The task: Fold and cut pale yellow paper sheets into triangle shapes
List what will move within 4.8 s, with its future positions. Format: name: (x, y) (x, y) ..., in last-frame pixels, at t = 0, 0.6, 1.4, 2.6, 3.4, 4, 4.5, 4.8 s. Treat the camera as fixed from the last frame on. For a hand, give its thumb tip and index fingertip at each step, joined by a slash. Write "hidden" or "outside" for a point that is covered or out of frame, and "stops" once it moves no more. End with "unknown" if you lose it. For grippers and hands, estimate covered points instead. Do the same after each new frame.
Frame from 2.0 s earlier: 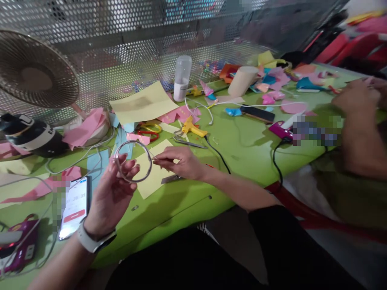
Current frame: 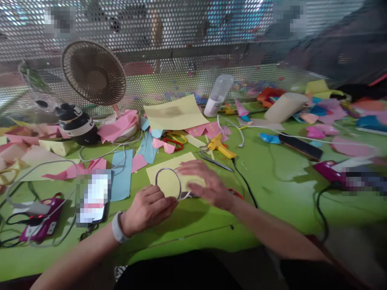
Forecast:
coiled white cable: (168, 184) (171, 183) (126, 156) (125, 159) stops
red utility knife: (233, 193) (233, 193) (206, 192) (254, 188) stops
pale yellow paper sheet: (172, 172) (172, 172) (172, 172) (175, 183) (177, 176) (176, 181) (171, 171) (167, 170)
left hand: (173, 205)/(177, 204) (170, 205)/(172, 211) (132, 157)/(136, 153) (163, 203)/(166, 176) (153, 185)/(151, 200) (153, 175)/(163, 180) (148, 175)/(154, 177) (148, 177)/(153, 178)
right hand: (185, 183)/(179, 175) (175, 208)/(179, 208) (215, 198)/(206, 187) (192, 204)/(185, 185) (196, 188)/(184, 181) (181, 193)/(183, 198) (180, 197)/(175, 186) (194, 164)/(199, 149)

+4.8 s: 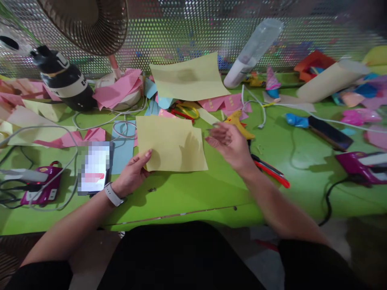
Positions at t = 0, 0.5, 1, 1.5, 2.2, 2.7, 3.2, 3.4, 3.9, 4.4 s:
pale yellow paper sheet: (172, 145) (179, 162) (186, 159) (185, 154) (204, 192) (211, 209) (231, 232) (215, 206) (203, 171) (188, 181)
pale yellow paper sheet: hidden (205, 166) (188, 151) (174, 138) (169, 144) (168, 139) (165, 135) stops
left hand: (152, 152)/(156, 153) (157, 162)/(160, 163) (157, 157)/(158, 158) (149, 149)/(159, 154) (156, 147)/(156, 145) (149, 140)/(147, 139) unknown
right hand: (206, 141)/(213, 125) (196, 153)/(195, 138) (209, 141)/(209, 129) (214, 151)/(208, 151) (244, 211)/(225, 215) (246, 243)/(230, 244) (276, 241)/(257, 241) (250, 198)/(233, 198) (223, 212)/(213, 205) (194, 110)/(189, 106)

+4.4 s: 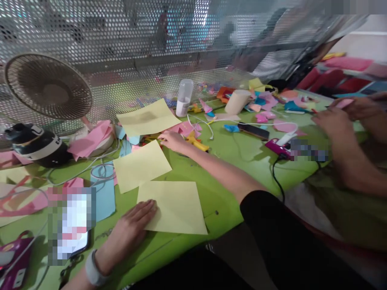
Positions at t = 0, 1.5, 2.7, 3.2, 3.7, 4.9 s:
pink origami glasses with yellow dots: (139, 147) (196, 115) (173, 197) (165, 171) (165, 191) (164, 152)
right hand: (161, 143)/(157, 140) (186, 131)/(194, 137) (171, 177)/(183, 179) (167, 166)/(169, 168) (179, 204)/(177, 193) (172, 159)/(176, 160)

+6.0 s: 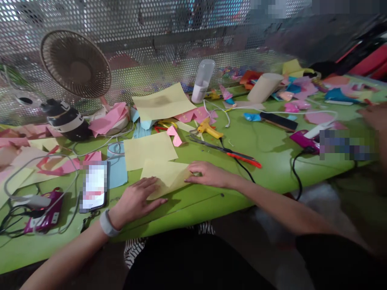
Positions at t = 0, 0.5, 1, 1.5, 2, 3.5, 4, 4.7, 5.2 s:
pale yellow paper sheet: (164, 177) (162, 174) (164, 172) (166, 169) (165, 168) (165, 168) (165, 166) (166, 165) (164, 169)
left hand: (163, 201)/(162, 186) (162, 190)/(167, 175) (160, 192)/(171, 178) (158, 193)/(173, 181) (161, 193)/(171, 179) (160, 195)/(172, 183) (161, 193)/(172, 181) (167, 199)/(174, 179) (168, 202)/(173, 181)
right hand: (183, 181)/(190, 182) (172, 169)/(175, 168) (179, 192)/(169, 176) (181, 202)/(171, 175) (181, 203)/(170, 176) (181, 203)/(170, 176) (179, 200)/(170, 175) (185, 196)/(179, 168) (193, 177)/(187, 159)

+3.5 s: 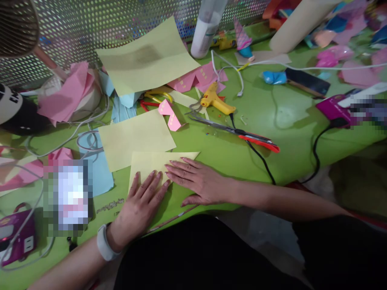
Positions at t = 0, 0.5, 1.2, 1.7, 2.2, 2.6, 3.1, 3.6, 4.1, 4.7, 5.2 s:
pink origami glasses with yellow dots: (169, 114) (169, 114) (169, 114) (169, 114) (168, 108) hidden hidden (240, 110) (180, 136) (195, 189) (135, 84)
left hand: (156, 199)/(169, 184) (156, 197)/(169, 182) (165, 203)/(172, 181) (166, 206)/(170, 183) (166, 209)/(166, 184) stops
right hand: (182, 207)/(166, 175) (180, 204)/(166, 172) (186, 197)/(176, 162) (194, 173)/(185, 150) (173, 120)/(175, 121) unknown

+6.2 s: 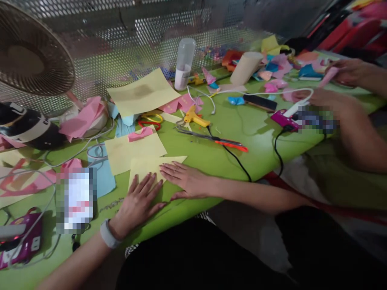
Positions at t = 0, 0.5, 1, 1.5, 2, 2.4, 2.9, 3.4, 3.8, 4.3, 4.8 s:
pale yellow paper sheet: (154, 169) (151, 171) (150, 173) (152, 173) (150, 174) (153, 172) (172, 178) (176, 172) (177, 161) (174, 160) (176, 156)
left hand: (162, 205)/(163, 182) (168, 205)/(164, 180) (180, 210)/(171, 178) (153, 228)/(151, 198) (154, 233)/(151, 199) (145, 216)/(140, 187) (147, 194)/(160, 186) (158, 193)/(166, 183) (165, 179)/(163, 180) (160, 166)/(159, 168) (172, 181)/(176, 163)
right hand: (170, 201)/(160, 173) (178, 194)/(169, 165) (179, 193)/(169, 165) (184, 186)/(175, 159) (153, 171)/(152, 155) (156, 166)/(162, 164) (183, 168)/(175, 171) (195, 176)/(183, 178) (190, 167)/(191, 170) (181, 157)/(188, 158) (181, 156)/(187, 156)

